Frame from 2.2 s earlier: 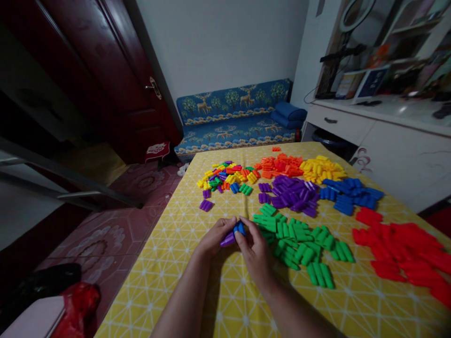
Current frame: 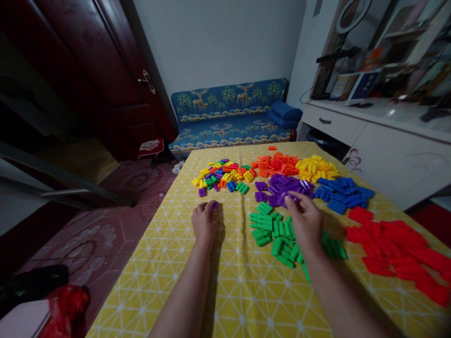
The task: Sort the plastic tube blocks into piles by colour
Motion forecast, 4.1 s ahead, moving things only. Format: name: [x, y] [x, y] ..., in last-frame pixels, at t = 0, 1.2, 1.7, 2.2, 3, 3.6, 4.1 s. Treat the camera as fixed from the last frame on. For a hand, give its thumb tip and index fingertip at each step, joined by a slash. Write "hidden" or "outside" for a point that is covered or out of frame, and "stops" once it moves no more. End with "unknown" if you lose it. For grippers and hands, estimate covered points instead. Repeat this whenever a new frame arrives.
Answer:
purple tube block: [214, 207] [249, 214] hidden hidden hidden hidden hidden
green tube block: [242, 188] [242, 188] [242, 188] [242, 188] [237, 191] [240, 222] [238, 223]
small blue tube block: [231, 186] [231, 186] [231, 186] [231, 186] [231, 208] [231, 234] [229, 232]
left hand: [216, 208]/[218, 202] [236, 211]/[237, 220] [236, 211]/[237, 218] [224, 205]/[226, 204] [236, 194]/[237, 190] [242, 219]/[240, 228] [234, 209]/[236, 222]
right hand: [287, 198]/[287, 194] [248, 216]/[247, 209] [253, 210]/[250, 201] [226, 239]/[223, 239] [228, 238]/[222, 237] [242, 223]/[244, 214] [242, 224]/[242, 215]

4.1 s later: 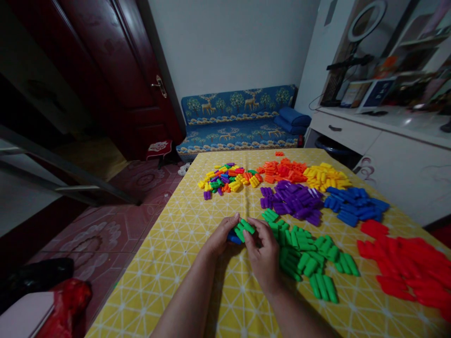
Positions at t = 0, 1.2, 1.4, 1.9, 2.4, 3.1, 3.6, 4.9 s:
green tube block: [244, 229] [237, 231] [236, 229] [279, 195] [281, 192] [277, 195] [279, 199] hidden
small blue tube block: [234, 238] [230, 210] [237, 213] [241, 214] [250, 222] [244, 217] [246, 216] [258, 227]
left hand: [239, 214]/[241, 228] [229, 208]/[234, 205] [235, 211]/[240, 209] [243, 214]/[245, 209] [249, 225]/[249, 219] [245, 215]/[244, 214] [246, 217]/[244, 216] [257, 227]/[258, 219]
right hand: [247, 231]/[248, 221] [242, 236]/[242, 226] [244, 233]/[242, 224] [279, 202]/[278, 194] [251, 226]/[251, 214] [285, 198]/[274, 191] [282, 202]/[277, 192] [257, 233]/[258, 213]

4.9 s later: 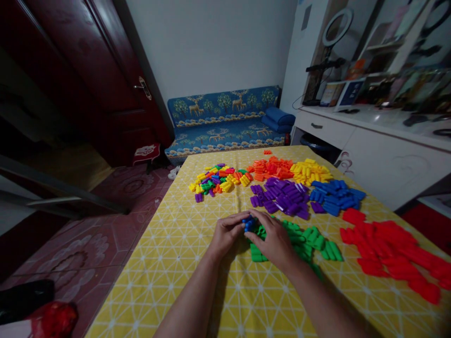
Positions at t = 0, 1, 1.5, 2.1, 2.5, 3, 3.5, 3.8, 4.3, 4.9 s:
heap of mixed-colour tube blocks: [220, 179] [220, 179] [220, 179] [220, 179] [220, 179] [217, 178] [213, 182] [213, 185] [215, 195] [211, 206]
left hand: [248, 225]/[249, 217] [253, 229]/[256, 217] [259, 240]/[258, 218] [240, 217]/[242, 212] [224, 200]/[228, 194] [253, 182]/[247, 172] [238, 195]/[235, 187] [232, 210]/[232, 201] [216, 186]/[213, 179] [217, 197]/[218, 195]
right hand: [249, 230]/[248, 211] [298, 215]/[304, 204] [290, 207]/[293, 198] [234, 221]/[233, 210] [228, 235]/[224, 225] [230, 236]/[227, 223] [229, 235]/[224, 222] [230, 234]/[224, 222] [230, 235]/[224, 223] [229, 239]/[222, 227]

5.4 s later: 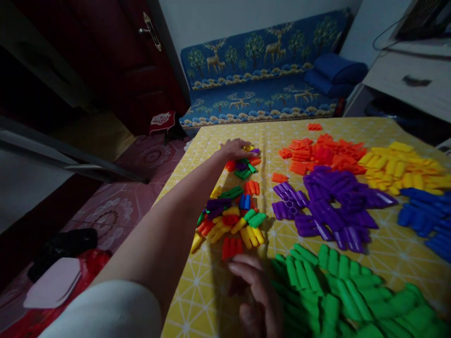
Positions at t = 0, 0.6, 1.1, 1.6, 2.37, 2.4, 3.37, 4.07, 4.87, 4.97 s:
heap of mixed-colour tube blocks: [219, 217] [219, 215] [222, 212] [219, 224] [185, 267] stops
small purple tube block: [256, 152] [256, 152] [256, 152] [256, 152] [251, 163] [250, 163] hidden outside hidden hidden
small green tube block: [255, 219] [255, 219] [255, 219] [255, 219] [255, 219] [255, 219] [255, 219] [255, 219] [228, 248] [225, 248]
right hand: [245, 304]/[231, 267] [232, 297]/[220, 270] [230, 299]/[218, 272] [225, 295]/[212, 278] [226, 295]/[212, 281] [227, 295]/[212, 279] [224, 257]/[215, 232] [280, 287]/[282, 262] [244, 296]/[235, 275] [250, 298]/[241, 276]

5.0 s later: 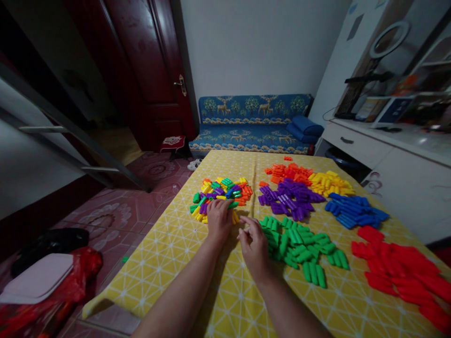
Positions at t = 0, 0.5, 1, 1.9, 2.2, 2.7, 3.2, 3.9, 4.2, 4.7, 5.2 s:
small green tube block: [233, 205] [251, 221] [314, 224] hidden hidden hidden hidden hidden hidden hidden hidden
purple tube block: [204, 209] [204, 209] [204, 209] hidden hidden [250, 222] [264, 218] hidden hidden hidden hidden
small green tube block: hidden hidden hidden hidden hidden hidden hidden [238, 203] [259, 219] hidden hidden
small yellow tube block: hidden hidden hidden [224, 210] [224, 210] hidden hidden [229, 205] [248, 219] [241, 212] [250, 220]
left hand: [232, 209]/[236, 203] [246, 221]/[248, 213] [243, 217]/[247, 215] [210, 214]/[211, 202] [206, 208]/[211, 202] [251, 223]/[243, 217] [236, 215]/[233, 216] [227, 209]/[229, 205] [245, 220]/[248, 219] [238, 214]/[240, 209] [247, 222]/[246, 221]
right hand: [244, 230]/[241, 218] [250, 226]/[249, 217] [321, 221]/[318, 220] [259, 228]/[259, 228] [259, 226]/[259, 228] [256, 228]/[257, 214] [267, 221]/[266, 216] [266, 217]/[268, 205] [258, 221]/[256, 210] [258, 218]/[256, 199] [253, 221]/[250, 217]

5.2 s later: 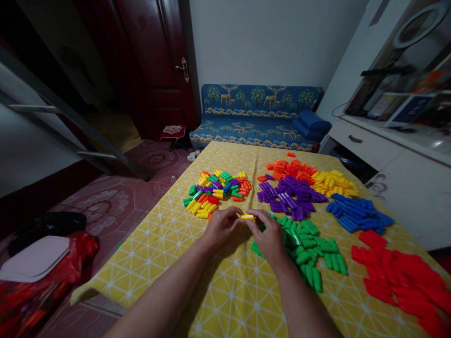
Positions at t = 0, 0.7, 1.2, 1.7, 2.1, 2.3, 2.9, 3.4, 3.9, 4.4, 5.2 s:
small yellow tube block: [247, 217] [270, 210] [289, 208] [340, 181] hidden hidden hidden hidden hidden hidden hidden
yellow tube block: hidden [233, 202] [238, 192] [251, 199] [253, 199] [255, 199] [322, 178] hidden hidden hidden hidden
small blue tube block: hidden hidden hidden hidden hidden hidden hidden hidden [232, 194] [232, 194] [243, 206]
left hand: [243, 218]/[243, 217] [236, 206]/[237, 195] [241, 194]/[239, 190] [251, 200]/[253, 197] [252, 200]/[255, 193] [255, 202]/[256, 194] [255, 204]/[259, 201] [235, 198]/[238, 188] [231, 200]/[232, 191] [226, 201]/[221, 188] [238, 198]/[238, 187]
right hand: [250, 218]/[247, 214] [273, 211]/[274, 206] [293, 210]/[295, 203] [335, 179]/[339, 174] [257, 197]/[255, 194] [259, 202]/[257, 196] [313, 182]/[324, 175] [249, 212]/[251, 202] [248, 217]/[247, 206] stops

